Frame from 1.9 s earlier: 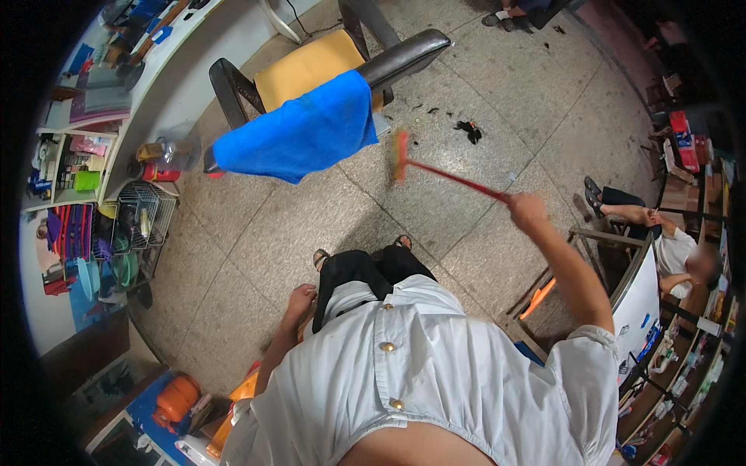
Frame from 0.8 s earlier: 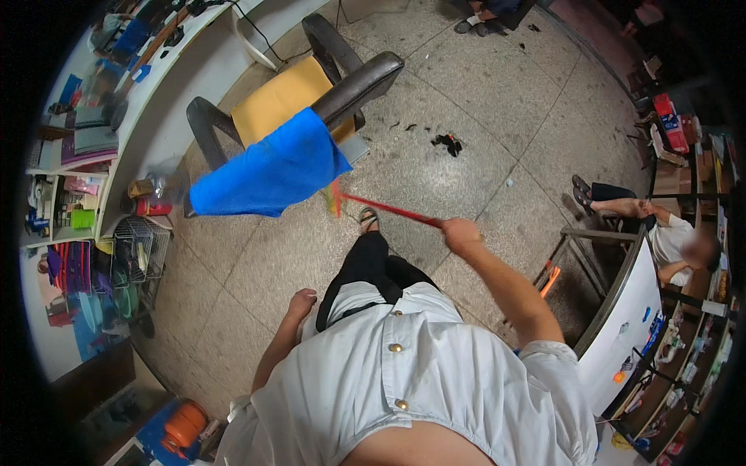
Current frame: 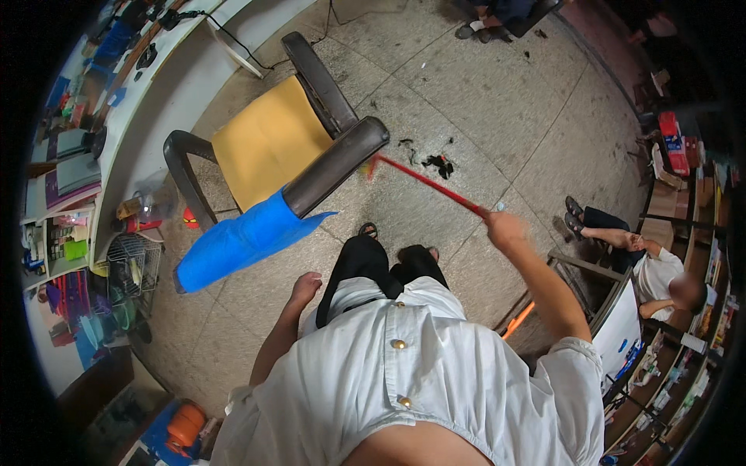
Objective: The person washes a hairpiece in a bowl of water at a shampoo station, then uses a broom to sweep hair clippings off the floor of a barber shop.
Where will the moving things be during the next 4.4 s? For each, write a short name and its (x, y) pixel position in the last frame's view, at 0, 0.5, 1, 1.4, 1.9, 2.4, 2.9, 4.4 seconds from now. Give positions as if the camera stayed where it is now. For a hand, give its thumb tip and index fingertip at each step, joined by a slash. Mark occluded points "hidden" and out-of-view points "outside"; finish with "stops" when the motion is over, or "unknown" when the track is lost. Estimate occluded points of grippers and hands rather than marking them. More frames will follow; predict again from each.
red-handled broom: (420, 177) (447, 166) (448, 188) (529, 164) (417, 140) (476, 83) (408, 67) (341, 9)
pile of black hair clippings: (438, 164) (438, 164) (438, 164) (482, 150) (494, 149) stops
left hand: (318, 284)/(319, 278) (352, 306)/(350, 300) (383, 280)/(380, 274) (387, 289)/(382, 284) (385, 272)/(382, 268) (374, 237)/(372, 234) (396, 230)/(390, 226) (312, 47)/(305, 47)
right hand: (489, 222)/(484, 215) (508, 186)/(500, 182) (514, 197)/(505, 194) (581, 183)/(572, 176) (486, 147)/(480, 147) (541, 90)/(534, 87) (469, 49)/(464, 53) outside

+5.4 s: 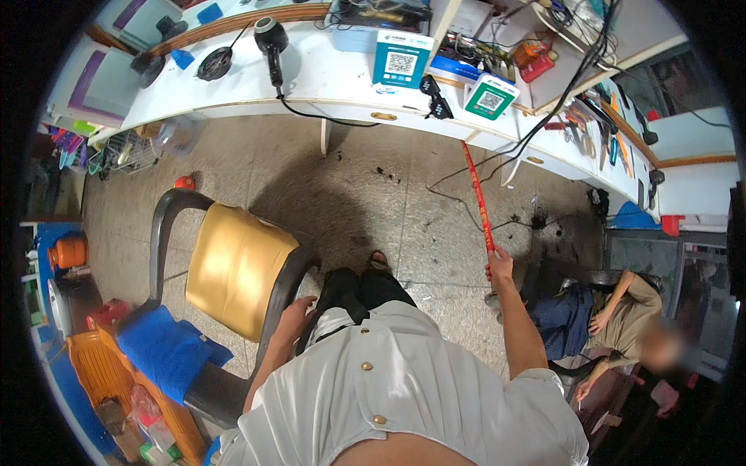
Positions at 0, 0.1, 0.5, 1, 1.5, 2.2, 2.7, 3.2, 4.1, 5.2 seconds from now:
red-handled broom: (477, 190) (465, 184) (377, 156) (403, 238) (387, 276) (446, 288) (470, 254) (480, 256) (504, 260) (471, 265)
black power cord: (429, 188) (429, 188) (429, 188) (408, 204) (398, 187) stops
left hand: (315, 313)/(315, 300) (313, 316)/(312, 304) (300, 336)/(298, 324) (292, 323)/(293, 313) (280, 319)/(284, 310) (281, 321)/(286, 312) (327, 315)/(330, 304) (344, 307)/(346, 297) (324, 314)/(325, 306) (313, 328)/(314, 319)
right hand: (490, 251)/(492, 245) (481, 247)/(482, 240) (406, 200)/(405, 192) (447, 300)/(447, 289) (438, 345)/(434, 332) (464, 355)/(467, 346) (483, 313)/(481, 309) (484, 328)/(489, 319) (489, 318)/(493, 314) (462, 320)/(462, 316)

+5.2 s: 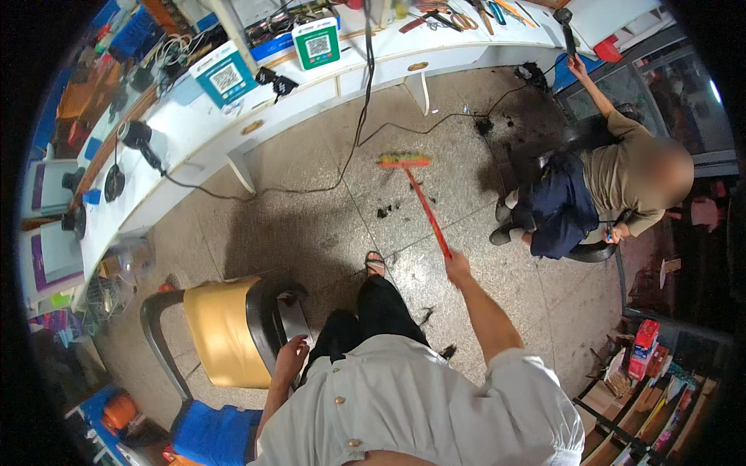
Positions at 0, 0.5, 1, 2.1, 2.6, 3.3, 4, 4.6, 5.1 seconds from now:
red-handled broom: (422, 200) (409, 295) (427, 334) (470, 390) (412, 404) (519, 369) (478, 443) (501, 410) (566, 338)
left hand: (307, 349)/(305, 340) (310, 383)/(307, 372) (328, 406)/(324, 395) (380, 448)/(376, 441) (383, 465)/(379, 460) (466, 442)/(461, 438) (507, 448)/(503, 446) (522, 439)/(518, 438) (530, 423)/(525, 422)
right hand: (448, 257)/(447, 253) (454, 360)/(456, 348) (476, 383)/(476, 372) (507, 427)/(508, 418) (472, 407)/(464, 401) (575, 372)/(570, 365) (502, 419)/(497, 418) (545, 384)/(535, 384) (611, 324)/(606, 319)

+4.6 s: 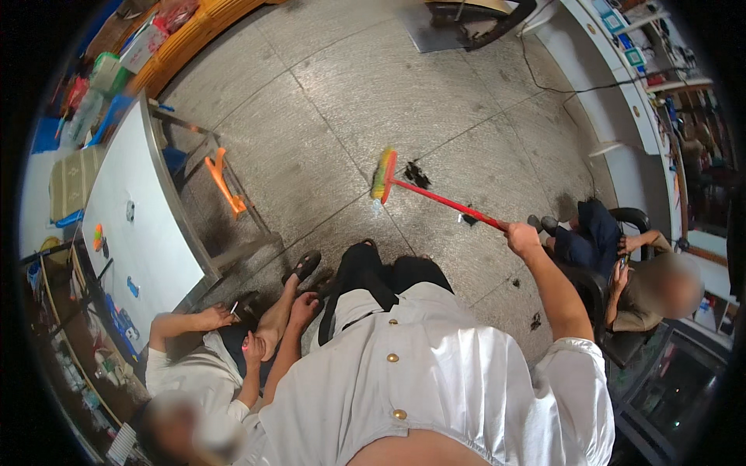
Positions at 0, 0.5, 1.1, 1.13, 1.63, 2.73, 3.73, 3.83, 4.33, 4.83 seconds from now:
red-handled broom: (435, 197) (510, 293) (441, 266) (440, 267) (495, 335) (539, 325) (494, 353) (497, 371) (418, 423) (511, 383)
pile of black hair clippings: (417, 175) (417, 175) (417, 175) (417, 175) (417, 175) (503, 281) (508, 300) stops
left hand: (316, 302)/(316, 295) (363, 297)/(362, 290) (392, 364)/(389, 356) (390, 366)/(388, 359) (376, 389)/(373, 384) (440, 392)/(437, 387) (436, 430)/(432, 426) (433, 434)/(429, 430) (435, 440)/(433, 436) (454, 438)/(452, 435)
right hand: (510, 235)/(500, 225) (543, 350)/(544, 340) (489, 304)/(483, 293) (485, 302)/(478, 291) (532, 378)/(532, 369) (552, 363)/(553, 356) (532, 375)/(532, 368) (534, 393)/(534, 386) (472, 417)/(464, 414) (551, 393)/(547, 388)

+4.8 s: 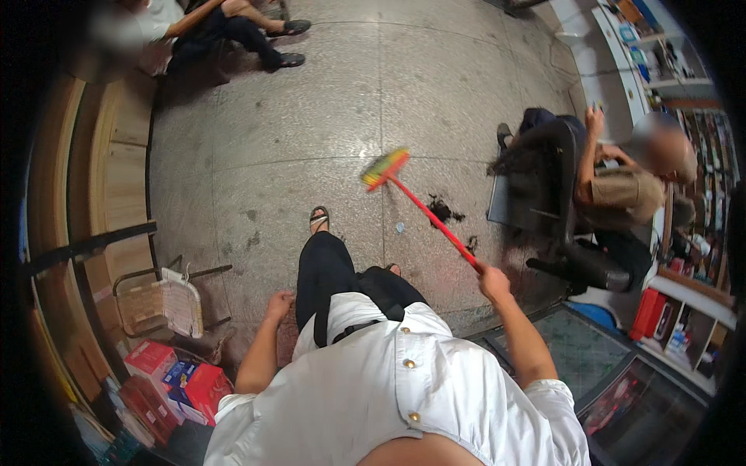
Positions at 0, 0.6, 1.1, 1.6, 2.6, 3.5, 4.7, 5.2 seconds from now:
red-handled broom: (424, 211) (504, 218) (484, 298) (392, 307) (547, 315) (546, 267) (597, 326) (594, 332)
pile of black hair clippings: (442, 211) (442, 211) (456, 241) (538, 294) stops
left hand: (290, 299)/(291, 295) (335, 326)/(334, 320) (330, 339)/(330, 332) (301, 370)/(301, 366) (400, 361)/(399, 354) (426, 320)/(424, 313) (528, 312)/(526, 305) (607, 315)/(607, 311)
right hand: (483, 274)/(479, 263) (518, 271)/(519, 262) (494, 358)/(499, 348) (451, 348)/(444, 338) (565, 358)/(564, 349) (552, 307)/(547, 306) (596, 350)/(594, 349) (604, 350)/(602, 350)

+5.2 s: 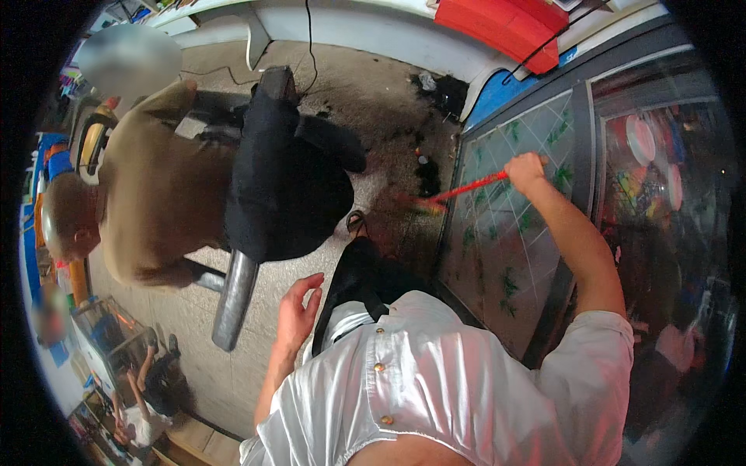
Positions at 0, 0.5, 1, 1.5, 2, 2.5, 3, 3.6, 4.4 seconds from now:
red-handled broom: (463, 189) (413, 142) (426, 94) (326, 64) (305, 64) (372, 101) (360, 107) (446, 108) (468, 122)
pile of black hair clippings: (428, 176) (428, 176) (421, 109) (433, 94) (433, 94) (433, 94) (433, 94) (427, 86) (442, 87)
left hand: (318, 292)/(320, 280) (284, 185)/(281, 175) (292, 117)/(272, 110) (293, 125)/(279, 119) (294, 130)/(282, 124) (294, 121)/(282, 115) (289, 120)/(279, 115) (289, 111)/(282, 99) (342, 229)/(339, 209)
right hand: (518, 174)/(517, 177) (472, 150)/(471, 145) (492, 131)/(497, 127) (382, 90)/(382, 86) (348, 88)/(343, 84) (460, 133)/(449, 123) (433, 122)/(422, 116) (528, 155)/(519, 141) (538, 141)/(533, 133)

